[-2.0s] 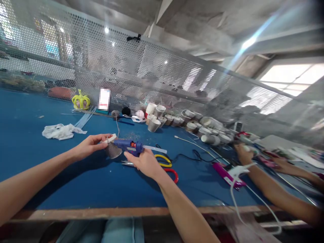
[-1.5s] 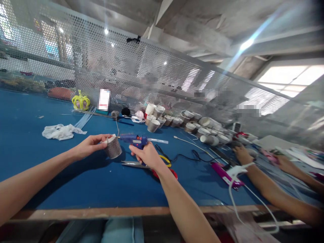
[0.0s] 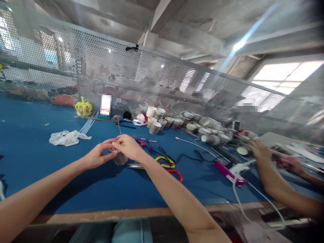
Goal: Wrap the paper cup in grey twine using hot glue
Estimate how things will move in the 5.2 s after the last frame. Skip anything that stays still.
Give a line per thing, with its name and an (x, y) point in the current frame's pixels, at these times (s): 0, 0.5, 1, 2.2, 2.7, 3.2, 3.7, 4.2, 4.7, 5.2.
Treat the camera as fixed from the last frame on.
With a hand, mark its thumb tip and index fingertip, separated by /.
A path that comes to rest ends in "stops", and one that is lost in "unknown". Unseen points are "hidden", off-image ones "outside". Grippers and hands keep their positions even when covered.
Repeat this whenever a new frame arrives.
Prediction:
twine-wrapped paper cup: (120, 157) (122, 156) (122, 159) (121, 160) (122, 165) (119, 164) (120, 165) (120, 165) (120, 163) (119, 151)
grey twine strand: (120, 131) (125, 134) (126, 136) (127, 135) (124, 137) (122, 137) (122, 137) (122, 137) (124, 137) (122, 130)
left hand: (117, 154)/(115, 157) (118, 151)/(115, 154) (117, 152)/(115, 156) (114, 153)/(115, 154) (121, 161)/(118, 161) (121, 157)/(123, 155) (121, 157)/(120, 159) (120, 156)/(117, 160) (120, 156)/(117, 158) (116, 147)/(113, 149)
right hand: (113, 143)/(116, 150) (129, 139)/(130, 143) (129, 143)/(131, 146) (128, 146)/(132, 147) (124, 149)/(129, 152) (124, 152)/(128, 156) (124, 152)/(127, 156) (124, 152)/(127, 156) (125, 148)/(126, 150) (145, 146)/(145, 145)

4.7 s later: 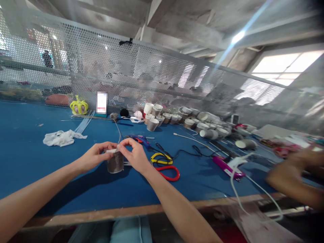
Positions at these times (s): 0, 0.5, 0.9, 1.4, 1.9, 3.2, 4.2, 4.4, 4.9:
twine-wrapped paper cup: (115, 161) (114, 150) (114, 150) (112, 147) stops
blue hot glue gun: (142, 140) (138, 139) (138, 133) (135, 139) (129, 146) (130, 144) (134, 142) stops
grey twine strand: (119, 134) (117, 128) stops
left hand: (115, 154)/(112, 157) (111, 146)/(108, 148) (111, 147)/(110, 148) (109, 142)/(106, 146) (110, 143)/(106, 146) (109, 144)/(106, 147) stops
right hand: (120, 146)/(121, 148) (142, 143)/(143, 143) (141, 139)/(142, 135) (131, 147)/(130, 151) (127, 151)/(126, 153) (128, 151)/(127, 153) (130, 148)/(132, 156) stops

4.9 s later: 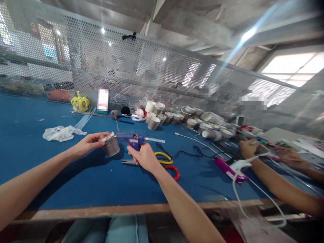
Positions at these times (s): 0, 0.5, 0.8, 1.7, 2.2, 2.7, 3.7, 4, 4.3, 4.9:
blue hot glue gun: (133, 139) (134, 138) (133, 138) (128, 143) (130, 141) (131, 141) (133, 137) (135, 135) (142, 132) (136, 136)
right hand: (129, 146)/(131, 154) (130, 145)/(132, 154) (129, 145)/(132, 153) (125, 149)/(126, 153) (125, 149)/(129, 157) (127, 148)/(130, 156) (129, 143)/(131, 151) (130, 142)/(130, 148) (138, 135)/(139, 139) (136, 136)/(138, 138)

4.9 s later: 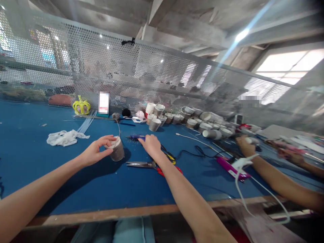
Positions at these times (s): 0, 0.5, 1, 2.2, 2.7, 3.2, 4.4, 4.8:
twine-wrapped paper cup: (117, 150) (118, 157) (117, 163) (116, 166) (116, 167) (118, 165) (116, 167) (115, 167)
grey twine strand: (119, 129) (119, 130) (116, 132) (126, 137) stops
left hand: (112, 150)/(109, 151) (115, 155)/(112, 158) (115, 155)/(111, 159) (113, 156)/(111, 159) (113, 157)/(112, 159) (114, 157)/(113, 159) (118, 161)/(119, 160) (119, 159)/(119, 160)
right hand: (138, 138)/(140, 140) (119, 142)/(121, 145) (119, 147)/(121, 150) (126, 152)/(130, 155) (127, 153)/(131, 156) (127, 154)/(131, 156) (124, 156)/(127, 159) (124, 156)/(127, 160)

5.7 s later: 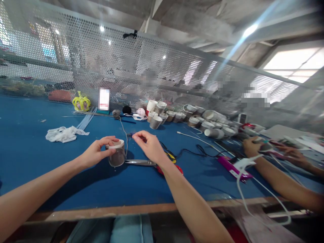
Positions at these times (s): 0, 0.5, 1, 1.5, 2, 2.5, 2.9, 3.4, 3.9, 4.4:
twine-wrapped paper cup: (117, 153) (115, 151) (114, 149) (111, 146) stops
blue hot glue gun: (143, 138) (142, 138) (150, 123) (148, 133) (134, 141) (134, 142) (135, 140) (135, 142) (134, 142) (137, 140)
left hand: (116, 150)/(114, 152) (115, 149)/(112, 150) (112, 145)/(112, 146) (111, 142)/(109, 144) (111, 141)/(108, 144) (111, 142)/(109, 143) (111, 142)/(109, 143) (110, 143)/(113, 140) stops
right hand: (135, 136)/(134, 139) (146, 140)/(150, 144) (147, 135)/(148, 132) (142, 139)/(142, 144) (131, 148)/(134, 156) (130, 148)/(134, 156) (131, 147)/(135, 156) (131, 148)/(135, 156) (130, 149)/(133, 156) (132, 147)/(135, 155)

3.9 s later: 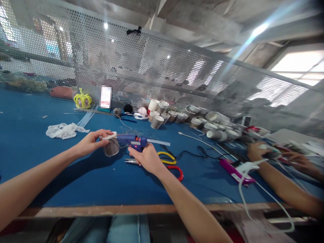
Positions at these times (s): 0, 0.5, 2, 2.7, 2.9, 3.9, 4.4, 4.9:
twine-wrapped paper cup: (111, 144) (111, 145) (111, 147) (112, 150) (113, 152) (111, 152) (111, 152) (109, 152)
blue hot glue gun: (135, 141) (137, 140) (156, 138) stops
grey twine strand: (127, 127) (127, 127) (128, 130) stops
left hand: (111, 141)/(113, 139) (110, 141)/(113, 138) (111, 144)/(108, 146) (111, 146)/(107, 149) (112, 148)/(108, 151) (110, 146)/(108, 148) (109, 148)/(108, 147) (113, 146)/(111, 147)
right hand: (130, 148)/(133, 155) (132, 145)/(135, 154) (121, 146)/(125, 143) (125, 144)/(127, 145) (126, 143)/(128, 146) (122, 144)/(119, 143) (121, 144)/(118, 144) (119, 144)/(115, 144)

